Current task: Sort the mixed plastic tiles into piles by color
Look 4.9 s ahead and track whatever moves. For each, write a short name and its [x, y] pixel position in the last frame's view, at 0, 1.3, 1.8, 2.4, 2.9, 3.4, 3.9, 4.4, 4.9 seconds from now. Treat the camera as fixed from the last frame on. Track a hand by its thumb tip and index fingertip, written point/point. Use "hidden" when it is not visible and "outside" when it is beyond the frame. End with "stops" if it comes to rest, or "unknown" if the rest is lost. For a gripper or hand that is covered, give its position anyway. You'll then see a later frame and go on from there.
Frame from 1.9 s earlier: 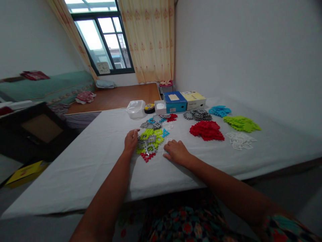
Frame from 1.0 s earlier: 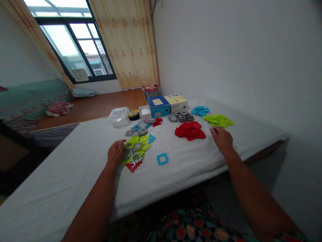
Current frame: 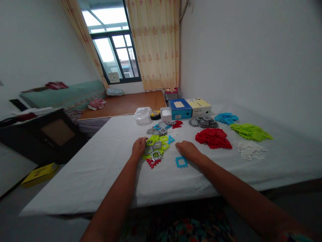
lime green square frame tile: hidden hidden hidden hidden hidden hidden hidden [176, 134] [257, 119]
gray square frame tile: [156, 155] hidden [163, 146] [162, 151] stops
left hand: [145, 138]/[147, 139] [159, 161]/[158, 145] [157, 134]/[159, 131] [148, 133]/[151, 134] [147, 134]/[150, 134] [147, 133]/[150, 134] [147, 133]/[150, 134] [145, 133]/[147, 134] [145, 133]/[147, 134]
right hand: [178, 149]/[179, 150] [181, 154]/[176, 149] [174, 140]/[170, 136] [171, 146]/[168, 144] [177, 137]/[175, 136] [171, 148]/[167, 142] [173, 141]/[172, 140] [181, 131]/[181, 131] [262, 119]/[262, 121]

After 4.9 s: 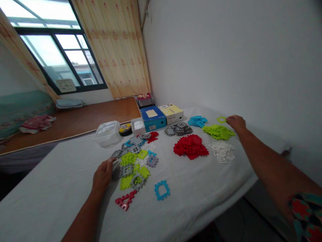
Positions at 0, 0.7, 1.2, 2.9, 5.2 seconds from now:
gray square frame tile: [138, 181] [138, 181] [140, 186] [138, 192] [138, 192]
right hand: [226, 120]/[226, 121] [169, 142]/[165, 140] [148, 182]/[141, 172] [232, 125]/[230, 123] unknown

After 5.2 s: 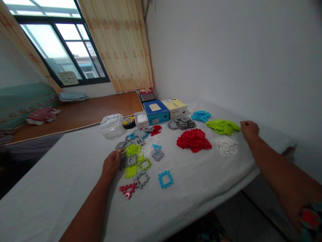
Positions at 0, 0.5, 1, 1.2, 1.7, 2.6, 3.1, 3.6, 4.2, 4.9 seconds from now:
gray perforated square tile: [158, 155] [159, 155] [158, 147] [160, 148] [175, 123] hidden hidden hidden hidden hidden
gray square frame tile: [141, 179] [141, 179] [141, 179] [141, 179] [141, 179] [141, 179] [143, 181] [171, 126] hidden hidden
gray square tile: [131, 161] [131, 161] [131, 161] [131, 161] [131, 161] [131, 161] [131, 161] [131, 161] [131, 161] [140, 162]
left hand: [121, 151]/[124, 150] [122, 151]/[126, 151] [123, 151]/[127, 151] [123, 152]/[127, 151] [123, 151]/[127, 151] [123, 151]/[128, 151] [124, 151]/[128, 151] [124, 151]/[128, 151] [122, 151]/[127, 151] [114, 148]/[121, 148]

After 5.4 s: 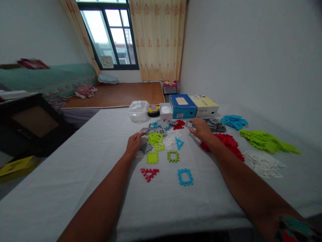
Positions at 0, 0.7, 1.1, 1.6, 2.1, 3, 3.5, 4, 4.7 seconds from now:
lime green square frame tile: [173, 157] [173, 157] [177, 157] [177, 159] [177, 159] [177, 159] [178, 162] stops
white window tile: hidden hidden [169, 146] [170, 144] [208, 143] hidden hidden hidden hidden
white lattice tile: hidden hidden hidden hidden hidden hidden [170, 146] [176, 144] [257, 153]
right hand: [189, 128]/[188, 122] [170, 147]/[167, 142] [171, 150]/[168, 145] [173, 144]/[171, 144] [211, 141]/[209, 139] [191, 147]/[188, 143] [170, 152]/[171, 149] [176, 143]/[175, 143] [258, 147]/[258, 148]

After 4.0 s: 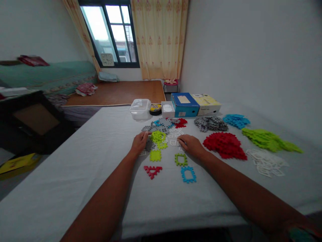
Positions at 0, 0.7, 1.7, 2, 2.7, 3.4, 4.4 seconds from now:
white lattice tile: [179, 142] [258, 151] hidden hidden hidden hidden hidden
white frame tile: hidden hidden hidden [175, 144] [178, 142] [257, 148] hidden
right hand: [178, 141]/[177, 141] [260, 145]/[260, 147] [172, 147]/[171, 139] [178, 145]/[174, 142] [178, 141]/[179, 140] [258, 146]/[257, 144] [176, 150]/[176, 147]

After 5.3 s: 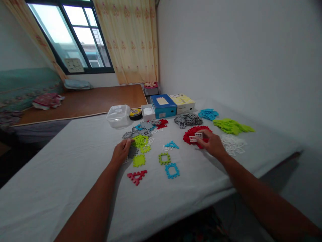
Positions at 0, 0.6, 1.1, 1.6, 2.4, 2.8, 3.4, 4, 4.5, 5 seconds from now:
white slatted tile: [195, 138] [237, 139] hidden hidden hidden hidden hidden hidden hidden hidden
white lattice tile: hidden hidden hidden [163, 146] [170, 139] [168, 143] [221, 137] hidden hidden hidden
small white window tile: hidden hidden hidden hidden [167, 149] [167, 149] [167, 149] [167, 149] [167, 151] [188, 141]
right hand: [197, 138]/[197, 135] [242, 136]/[240, 135] [200, 141]/[196, 137] [166, 150]/[162, 146] [168, 141]/[167, 141] [169, 141]/[168, 141] [223, 135]/[222, 133] [207, 140]/[205, 138] [169, 154]/[165, 152] [190, 143]/[189, 140]

